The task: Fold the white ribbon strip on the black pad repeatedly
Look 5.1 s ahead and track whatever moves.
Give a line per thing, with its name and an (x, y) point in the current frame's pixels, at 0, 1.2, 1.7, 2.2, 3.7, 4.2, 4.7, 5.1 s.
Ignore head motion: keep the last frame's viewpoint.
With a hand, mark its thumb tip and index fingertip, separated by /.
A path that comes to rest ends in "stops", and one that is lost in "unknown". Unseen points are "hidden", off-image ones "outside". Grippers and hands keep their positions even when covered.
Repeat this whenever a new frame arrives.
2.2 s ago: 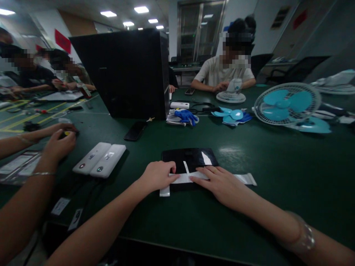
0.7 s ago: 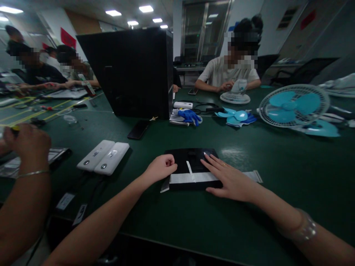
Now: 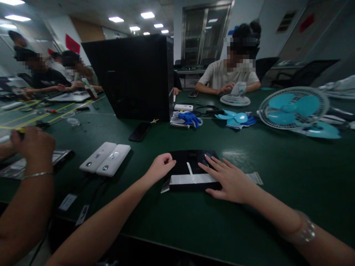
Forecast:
white flat ribbon cable: (210, 178) hidden (338, 172) hidden (218, 183) (220, 194) (223, 204) (219, 219)
glossy black pad: (195, 169) hidden (346, 167) (346, 166) (340, 162) (299, 157) (258, 152) (227, 149)
left hand: (176, 161)/(170, 165) (177, 165)/(171, 169) (178, 164)/(171, 168) (177, 155)/(178, 165) (185, 183)/(191, 181) (184, 182)/(191, 183) (183, 183)/(187, 187) (186, 187)/(187, 188)

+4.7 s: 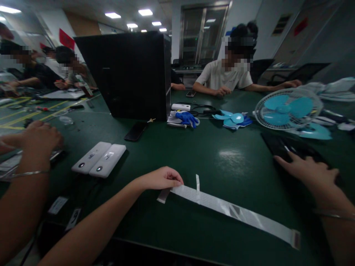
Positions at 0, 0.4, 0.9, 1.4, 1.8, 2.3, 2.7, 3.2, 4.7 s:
white flat ribbon cable: (220, 205) (215, 221) (211, 214) (213, 201) (212, 195) (212, 184) stops
glossy black pad: (255, 153) (224, 149) (194, 169) (196, 172) stops
left hand: (180, 185)/(184, 188) (182, 188)/(184, 189) (179, 185)/(177, 187) (181, 179)/(176, 183) (182, 179)/(179, 182) (184, 175)/(181, 179) (179, 178)/(175, 179) (182, 178)/(176, 176) (178, 169)/(170, 176)

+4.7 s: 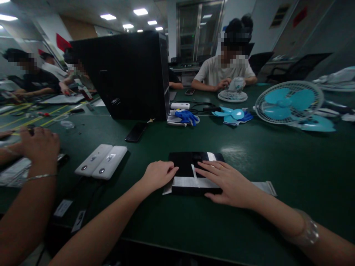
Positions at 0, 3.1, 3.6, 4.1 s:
white flat ribbon cable: (214, 183) (315, 152) (266, 137) (221, 180)
glossy black pad: (197, 172) (335, 160) stops
left hand: (179, 168)/(172, 175) (176, 167)/(171, 174) (175, 161)/(176, 167) (186, 180)/(190, 173)
right hand: (208, 195)/(195, 171) (296, 153)/(303, 154) (263, 141)/(255, 135) (219, 183)/(201, 174)

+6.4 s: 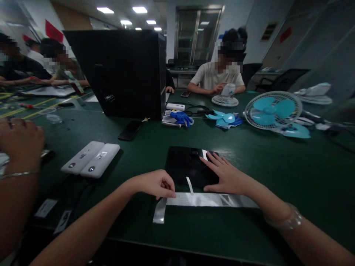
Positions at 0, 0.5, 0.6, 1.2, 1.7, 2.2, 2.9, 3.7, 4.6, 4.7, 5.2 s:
white flat ribbon cable: (212, 199) (211, 199) (210, 194) (201, 179) stops
glossy black pad: (194, 166) (185, 170) stops
left hand: (176, 198)/(173, 200) (175, 189)/(174, 192) (174, 185)/(173, 188) (171, 176)/(169, 176) (169, 177)/(167, 176) (169, 177)/(166, 176) (169, 174)/(166, 175) (170, 176)/(166, 176) (178, 183)/(181, 182) stops
right hand: (206, 190)/(200, 157) (202, 190)/(192, 161) (202, 185)/(193, 160) (197, 184)/(184, 179) (196, 185)/(184, 180) (195, 187)/(183, 181) (198, 190)/(185, 187) (196, 192)/(182, 186) (195, 194)/(180, 184) (194, 194)/(181, 183) (193, 194)/(183, 182)

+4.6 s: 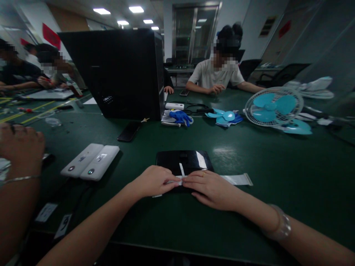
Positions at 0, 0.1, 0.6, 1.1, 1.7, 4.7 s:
white flat ribbon cable: (202, 180) (202, 180) (202, 180) (202, 179) (202, 180) (311, 157)
glossy black pad: (184, 170) (184, 170) (184, 170) (184, 170) (184, 170) (329, 163)
left hand: (178, 184)/(181, 182) (178, 184)/(181, 183) (177, 184)/(181, 182) (177, 183)/(181, 181) (174, 173)/(173, 173) (171, 161)/(165, 168)
right hand: (196, 194)/(181, 185) (195, 194)/(181, 183) (194, 194)/(184, 183) (195, 194)/(181, 187) (195, 194)/(184, 170) (305, 155)/(304, 155)

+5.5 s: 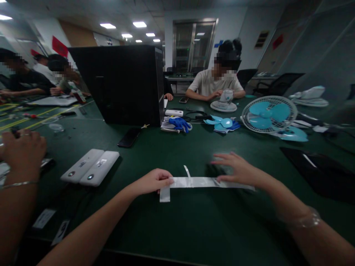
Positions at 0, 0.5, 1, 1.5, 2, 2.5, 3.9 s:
white flat ribbon cable: (206, 183) (209, 184) (210, 200) (209, 206) (201, 185) stops
glossy black pad: (321, 169) (272, 161) (240, 156) (184, 177) stops
left hand: (175, 182)/(175, 187) (174, 183)/(179, 184) (173, 191)/(172, 192) (173, 189)/(172, 192) (173, 181)/(171, 183) (172, 181)/(167, 177) (167, 166)/(161, 172)

